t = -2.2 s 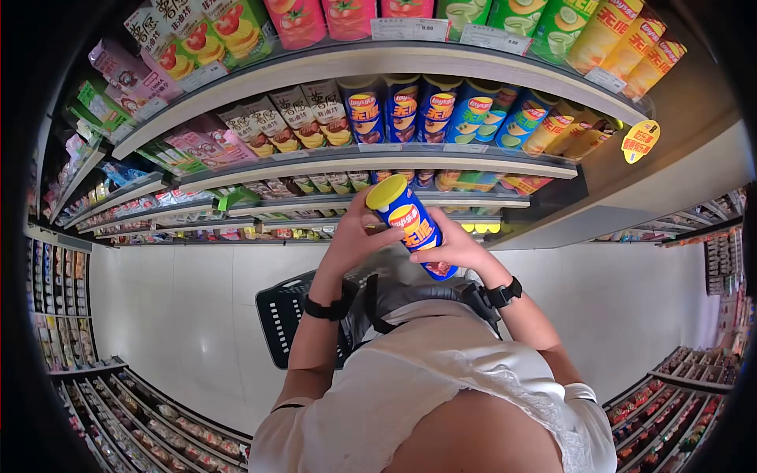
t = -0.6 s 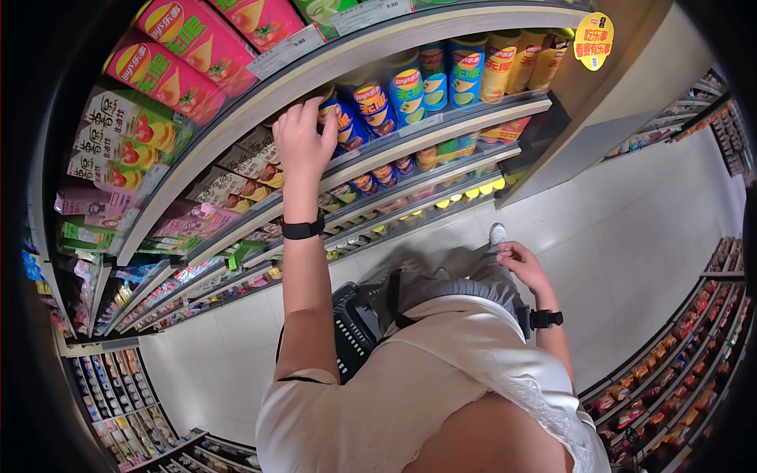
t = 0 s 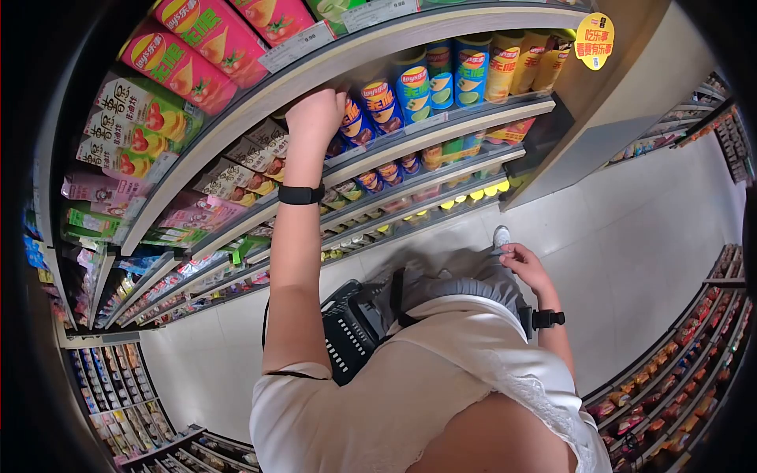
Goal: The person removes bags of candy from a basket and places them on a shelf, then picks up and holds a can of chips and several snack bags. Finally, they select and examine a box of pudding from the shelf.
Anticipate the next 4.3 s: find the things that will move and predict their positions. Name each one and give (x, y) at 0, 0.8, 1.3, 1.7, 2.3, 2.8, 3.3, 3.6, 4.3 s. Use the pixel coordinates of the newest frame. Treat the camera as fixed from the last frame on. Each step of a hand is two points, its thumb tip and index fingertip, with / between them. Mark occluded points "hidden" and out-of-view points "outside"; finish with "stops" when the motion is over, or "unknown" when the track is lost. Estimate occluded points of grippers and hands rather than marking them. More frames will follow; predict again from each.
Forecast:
dark blue Lay's chip can: (329, 137) (307, 131) stops
black shopping basket: (351, 329) (351, 329) (351, 329) (351, 329) (351, 329) (351, 329) (351, 329) (351, 329) (476, 296)
left hand: (348, 92)/(330, 93) (348, 294)/(333, 279) (472, 89)/(469, 55) (462, 60)/(454, 23) (494, 66)/(480, 28) (494, 56)/(452, 68) (521, 127)/(533, 98) (366, 272)/(351, 254) (473, 270)/(476, 253)
right hand: (503, 260)/(502, 251) (522, 349)/(521, 354) (564, 283)/(562, 283) (529, 312)/(526, 312) (516, 320)/(513, 319) (513, 331)/(510, 331) (523, 329)/(520, 327) (530, 340)/(525, 342) (591, 354)/(588, 351)

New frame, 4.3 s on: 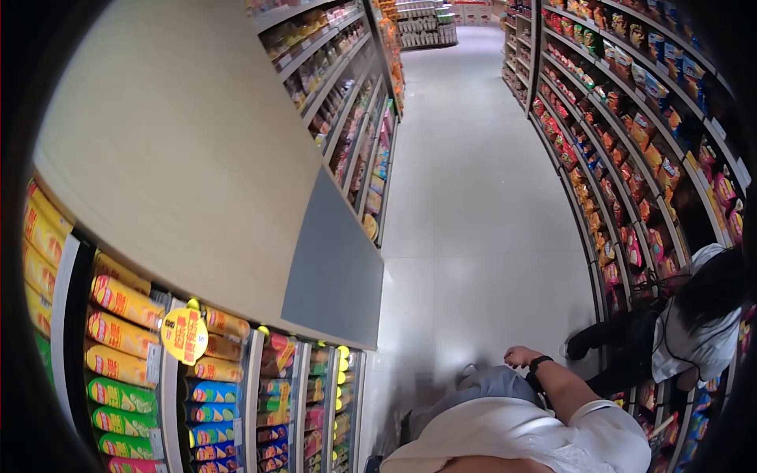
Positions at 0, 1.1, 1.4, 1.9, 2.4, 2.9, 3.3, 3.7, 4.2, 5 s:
black shopping basket: (374, 465) (450, 193) (468, 141) (480, 80) (451, 66) (438, 62) (434, 55) stops
left hand: (367, 444)/(357, 434) (425, 271)/(426, 273) (440, 234)/(439, 238) (459, 170)/(460, 174) (426, 142)/(428, 145) (417, 116)/(417, 121) (441, 103)/(442, 107) (450, 105)/(446, 109) (441, 108)/(439, 113) (414, 109)/(410, 119)
right hand: (505, 363)/(504, 361) (557, 211)/(557, 215) (549, 194)/(548, 198) (536, 128)/(537, 131) (511, 107)/(512, 111) (478, 96)/(479, 99) (467, 95)/(468, 98) (460, 97)/(462, 100) (466, 99)/(467, 103) (479, 99)/(479, 103)

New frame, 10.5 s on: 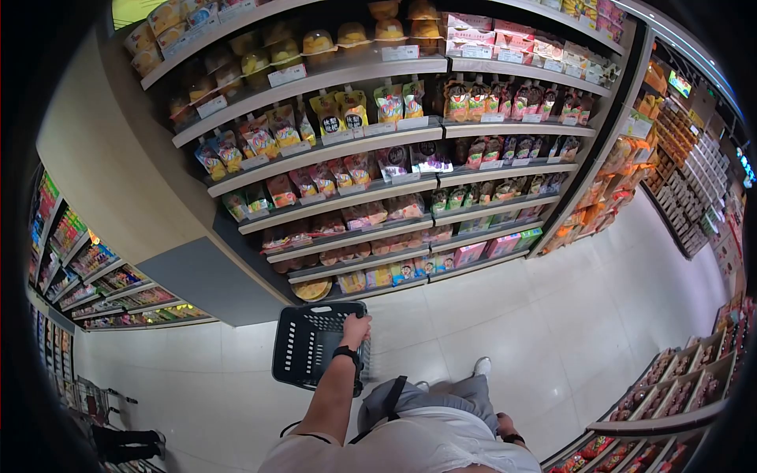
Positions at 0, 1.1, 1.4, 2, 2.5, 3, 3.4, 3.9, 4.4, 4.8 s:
black shopping basket: (319, 348) (324, 347) (325, 348) (322, 348) (326, 344) (348, 342) (386, 351) (455, 363) (472, 354) (493, 321)
left hand: (371, 317)/(367, 318) (372, 319)/(358, 316) (372, 320)/(354, 314) (372, 320)/(353, 314) (376, 325)/(372, 330) (393, 337)/(385, 336) (436, 349)/(430, 351) (497, 376)/(478, 379) (504, 369)/(491, 370) (506, 306)/(505, 313)
right hand: (489, 416)/(492, 417) (491, 418)/(491, 418) (491, 417)/(491, 418) (491, 416)/(493, 417) (494, 415)/(496, 414) (509, 404)/(512, 407) (539, 398)/(542, 397) (584, 407)/(579, 408) (584, 386)/(580, 387) (598, 337)/(595, 340)

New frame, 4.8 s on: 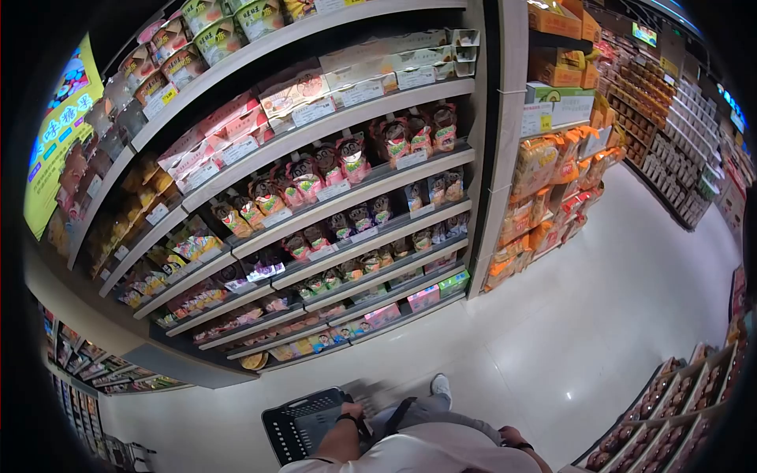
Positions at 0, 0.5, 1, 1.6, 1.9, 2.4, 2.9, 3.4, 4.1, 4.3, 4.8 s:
black shopping basket: (312, 429) (338, 400) (393, 369) (389, 377) (383, 379) (387, 374) (440, 329) stops
left hand: (361, 402)/(362, 408) (368, 366)/(359, 366) (401, 349)/(391, 350) (399, 352)/(388, 356) (394, 356)/(384, 361) (395, 355)/(387, 361) (393, 263)/(382, 255) (399, 58)/(392, 42) (382, 62)/(378, 44) stops
right hand: (496, 434)/(495, 434) (509, 359)/(509, 360) (525, 257)/(524, 258) (514, 37)/(529, 14) (492, 23)/outside (495, 24)/outside (501, 27)/(521, 1) (502, 27)/(522, 2) unknown

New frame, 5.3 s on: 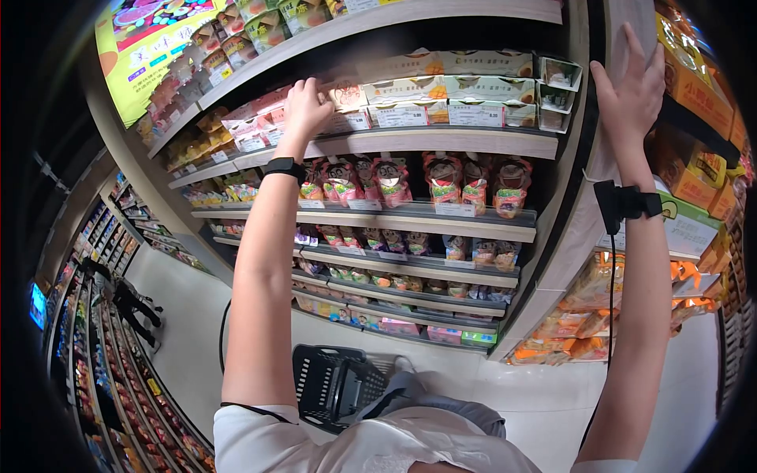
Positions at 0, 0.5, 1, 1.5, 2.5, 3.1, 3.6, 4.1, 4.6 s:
cream and orange pudding box: (334, 96) (327, 99) (355, 193) (456, 280) (476, 294) (466, 296) (448, 298) (417, 281) (435, 309)
left hand: (324, 101)/(317, 81) (317, 118)/(311, 91) (328, 200)/(324, 173) (407, 258)/(416, 237) (410, 273)/(439, 261) (397, 266)/(434, 276) (374, 271)/(424, 299) (387, 318)/(446, 299) (405, 329)/(400, 272)
right hand: (595, 55)/(625, 23) (595, 55)/(626, 25) (498, 213)/(541, 122) (484, 316)/(502, 247) (539, 291)/(524, 269) (531, 296)/(509, 289) (505, 291)/(483, 297) (418, 340)/(437, 279) (454, 343)/(460, 278)

